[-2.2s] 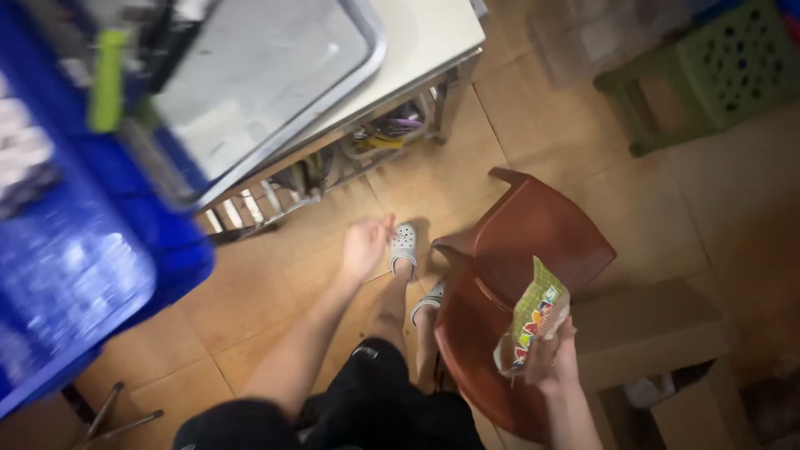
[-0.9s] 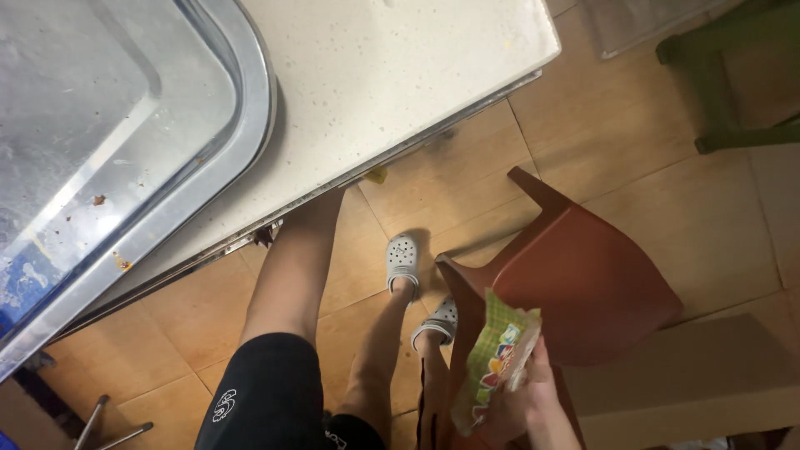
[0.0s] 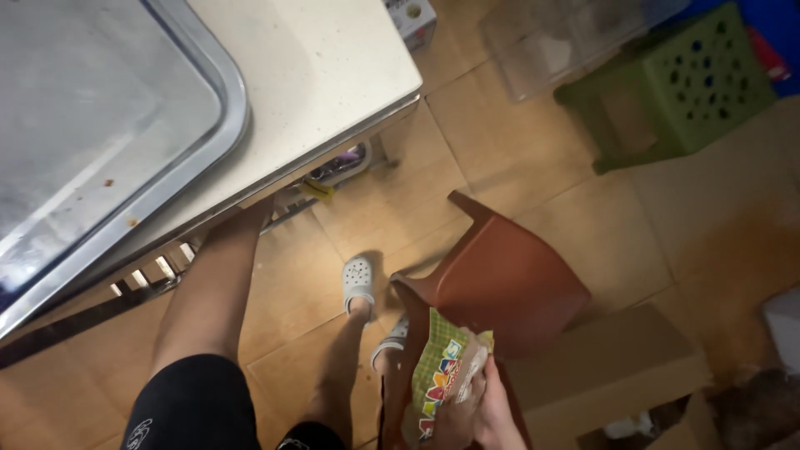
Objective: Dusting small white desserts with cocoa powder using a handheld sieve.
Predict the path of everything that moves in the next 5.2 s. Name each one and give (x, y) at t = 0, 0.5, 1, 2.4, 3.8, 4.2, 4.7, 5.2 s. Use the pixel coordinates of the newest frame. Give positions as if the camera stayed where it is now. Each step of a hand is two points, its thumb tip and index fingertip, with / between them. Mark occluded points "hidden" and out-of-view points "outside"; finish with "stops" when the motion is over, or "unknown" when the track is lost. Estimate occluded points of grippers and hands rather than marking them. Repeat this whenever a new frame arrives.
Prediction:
green and clear cocoa powder bag: (448, 379) (492, 401) (541, 366) outside outside hidden hidden hidden
small metal sieve with wire handle: hidden (305, 192) outside outside hidden hidden outside hidden
left hand: (312, 165)/(287, 176) (293, 238)/(283, 246) outside outside unknown
right hand: (490, 356)/(462, 344) (540, 395)/(500, 367) (575, 414)/(526, 394) outside unknown

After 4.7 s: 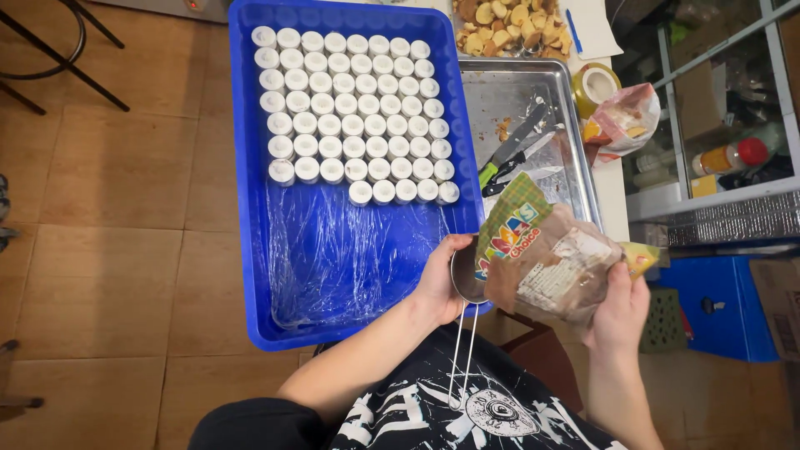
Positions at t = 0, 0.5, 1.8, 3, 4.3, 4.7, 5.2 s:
green and clear cocoa powder bag: (550, 256) (570, 255) (573, 255) (571, 251) (527, 211) stops
small metal sieve with wire handle: (470, 274) (479, 265) (483, 271) (500, 260) (455, 254) (437, 283) (369, 311)
left hand: (466, 237)/(491, 240) (480, 230)/(510, 238) (480, 232)/(494, 240) (489, 226)/(525, 228) (432, 229)/(462, 216) (418, 245)/(451, 235) (347, 274)/(384, 268)
right hand: (621, 263)/(614, 245) (644, 260)/(646, 251) (645, 261)/(642, 248) (621, 260)/(590, 237) (560, 205)/(562, 192) (437, 299)/(425, 285) (351, 334)/(344, 317)

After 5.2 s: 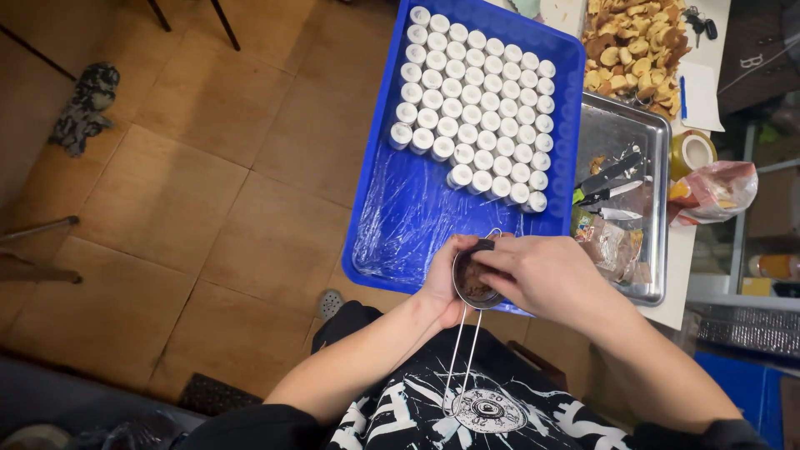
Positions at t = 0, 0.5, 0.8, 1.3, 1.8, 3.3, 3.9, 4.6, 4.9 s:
small metal sieve with wire handle: (479, 275) (437, 276) (433, 275) (469, 267) (494, 260) (448, 303) (582, 360) (684, 303) (719, 282)
left hand: (470, 237)/(502, 243) (427, 238)/(465, 243) (423, 236)/(463, 242) (459, 230)/(496, 235) (479, 225)/(508, 228) (459, 263)/(493, 288) (587, 320)/(610, 345) (686, 272)/(711, 290) (717, 254)/(742, 264)
right hand: (485, 281)/(480, 265) (430, 284)/(424, 264) (435, 282)/(441, 274) (474, 279)/(470, 269) (508, 265)/(510, 257) (450, 309)/(451, 296) (611, 367)/(619, 356) (727, 304)/(727, 298) (776, 286)/(773, 267)

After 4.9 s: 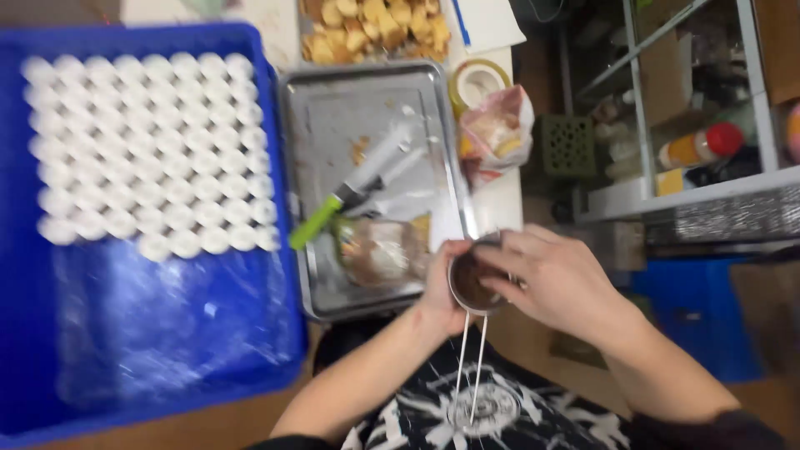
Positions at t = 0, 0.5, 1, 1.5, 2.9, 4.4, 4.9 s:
small metal sieve with wire handle: (479, 279) (607, 234) (691, 181) (727, 134) outside outside outside
left hand: (467, 245)/(503, 246) (594, 198)/(629, 194) (664, 153)/(700, 142) (701, 107)/(728, 98) outside outside outside
right hand: (493, 290)/(486, 264) (626, 240)/(628, 225) (732, 175)/(732, 163) (773, 118)/(766, 108) outside outside outside

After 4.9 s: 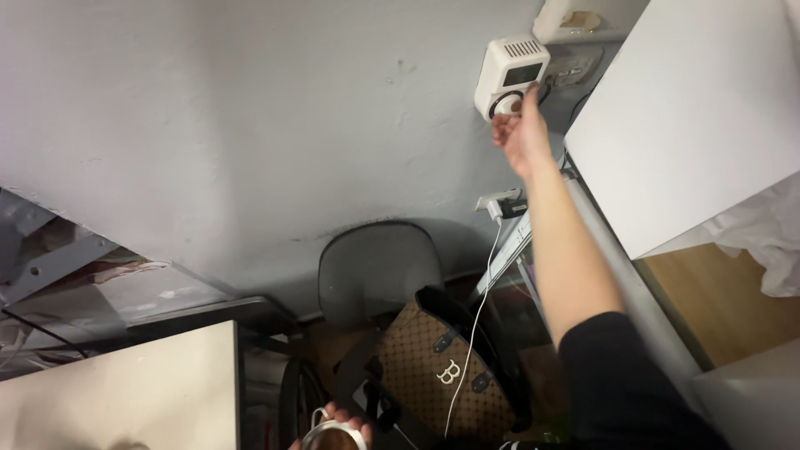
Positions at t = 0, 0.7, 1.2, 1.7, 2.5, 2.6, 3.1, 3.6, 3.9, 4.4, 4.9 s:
small metal sieve with wire handle: (335, 440) outside outside outside outside outside hidden hidden hidden hidden hidden
left hand: (298, 434)/(334, 400) outside outside outside outside outside unknown
right hand: (529, 88)/(508, 106) (299, 420)/(281, 414) outside outside unknown

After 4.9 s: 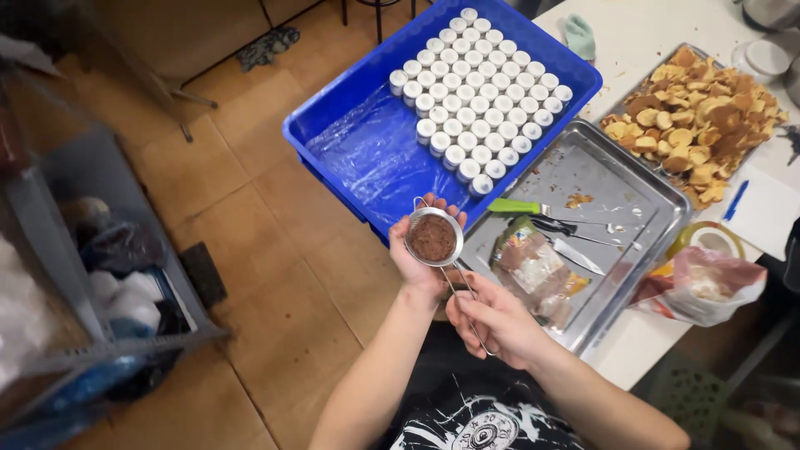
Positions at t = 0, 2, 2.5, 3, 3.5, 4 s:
small metal sieve with wire handle: (432, 238) (396, 25) (423, 15) (445, 5) outside (458, 4)
right hand: (462, 295)/(444, 279) (332, 35)/(361, 27) (360, 19)/(387, 15) (382, 2)/(409, 2) outside outside

